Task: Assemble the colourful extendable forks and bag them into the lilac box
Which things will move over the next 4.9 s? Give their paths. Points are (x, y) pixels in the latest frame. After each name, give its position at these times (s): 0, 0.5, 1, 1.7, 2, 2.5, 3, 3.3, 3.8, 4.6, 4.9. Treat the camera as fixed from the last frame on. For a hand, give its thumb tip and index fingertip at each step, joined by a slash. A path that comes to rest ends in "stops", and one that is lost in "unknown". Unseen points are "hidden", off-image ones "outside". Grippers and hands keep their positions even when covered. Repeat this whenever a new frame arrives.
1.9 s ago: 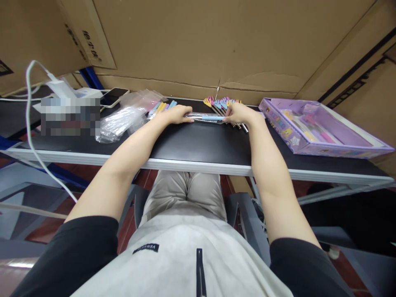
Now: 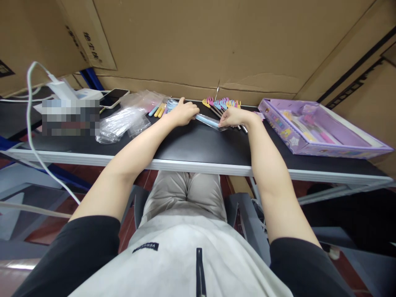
blue extendable fork in clear bag: (197, 117) (198, 122) (198, 123) (192, 124) (192, 124) (192, 122) (193, 123) (192, 123) (191, 124) (174, 121) (173, 120)
left hand: (193, 117)/(197, 118) (190, 117)/(199, 120) (190, 122)/(204, 122) (194, 123)/(192, 115) (195, 122)/(192, 116) (190, 116)/(190, 118) (191, 119)/(191, 118) (191, 119)/(189, 118) (194, 125)/(189, 119) (176, 123)/(174, 116) (175, 122)/(173, 117)
right hand: (217, 129)/(220, 128) (206, 132)/(213, 132) (204, 128)/(206, 127) (196, 131)/(195, 133) (202, 128)/(198, 128) (203, 125)/(197, 113) stops

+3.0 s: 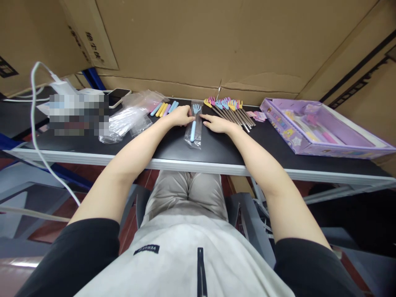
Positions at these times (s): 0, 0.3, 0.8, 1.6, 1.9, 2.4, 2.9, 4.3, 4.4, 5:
blue extendable fork in clear bag: (194, 123) (194, 123) (193, 124) (176, 121) (174, 120) (172, 120) (169, 120) (165, 120) stops
small pink label card: hidden hidden hidden hidden hidden hidden hidden (260, 115) (260, 114) (263, 101)
left hand: (192, 119)/(192, 118) (192, 119)/(191, 117) (196, 125)/(191, 118) (177, 122)/(176, 116) (176, 122)/(175, 116) (169, 123)/(175, 114) (163, 125)/(172, 111) (183, 115)/(183, 112) stops
right hand: (204, 123)/(198, 115) (203, 123)/(197, 115) (203, 124)/(199, 115) (204, 124)/(199, 116) (204, 124)/(199, 116) (204, 124)/(200, 116) (205, 124)/(200, 117) (259, 118)/(269, 115) (259, 118)/(270, 115) (268, 102)/(266, 101)

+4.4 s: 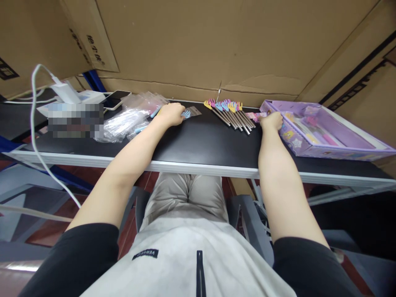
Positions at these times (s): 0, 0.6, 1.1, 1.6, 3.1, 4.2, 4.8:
small pink label card: (260, 116) (263, 103) (226, 104) (211, 107) (211, 112) (210, 109) (209, 105)
left hand: (183, 117)/(184, 114) (182, 118)/(184, 114) (184, 121)/(186, 121) (191, 114)/(194, 113) (205, 122)/(198, 112) (202, 111)/(202, 112) (203, 107)/(203, 108)
right hand: (259, 120)/(269, 117) (268, 104)/(265, 104) (229, 105)/(228, 104) (212, 110)/(212, 106) (214, 111)/(213, 110) (213, 110)/(215, 108) (209, 104)/(216, 103)

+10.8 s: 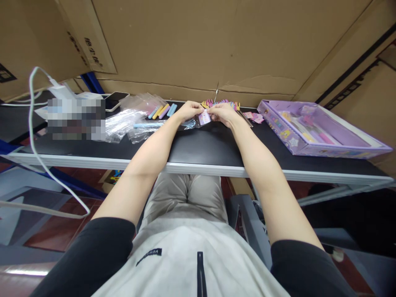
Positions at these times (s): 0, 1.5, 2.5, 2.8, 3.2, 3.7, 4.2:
left hand: (205, 111)/(203, 113) (209, 125)/(209, 116) (208, 127)/(208, 113) (205, 127)/(206, 114) (205, 124)/(206, 113) stops
right hand: (205, 114)/(210, 112) (207, 111)/(210, 112) (206, 114)/(211, 111) (207, 114)/(212, 110) (208, 110)/(213, 108) (208, 103)/(212, 106) (203, 113)/(206, 111)

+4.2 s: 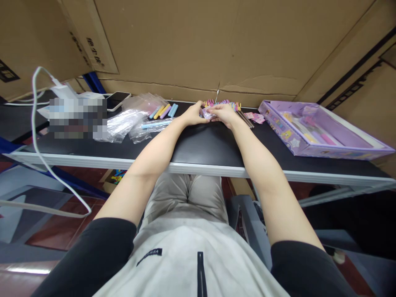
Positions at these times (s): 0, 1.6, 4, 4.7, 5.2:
blue extendable fork in clear bag: (172, 123) (195, 115) (202, 114) stops
right hand: (205, 113)/(208, 111) (210, 102)/(209, 105) (197, 127)/(196, 114) (195, 128)/(195, 116) (197, 130)/(196, 117)

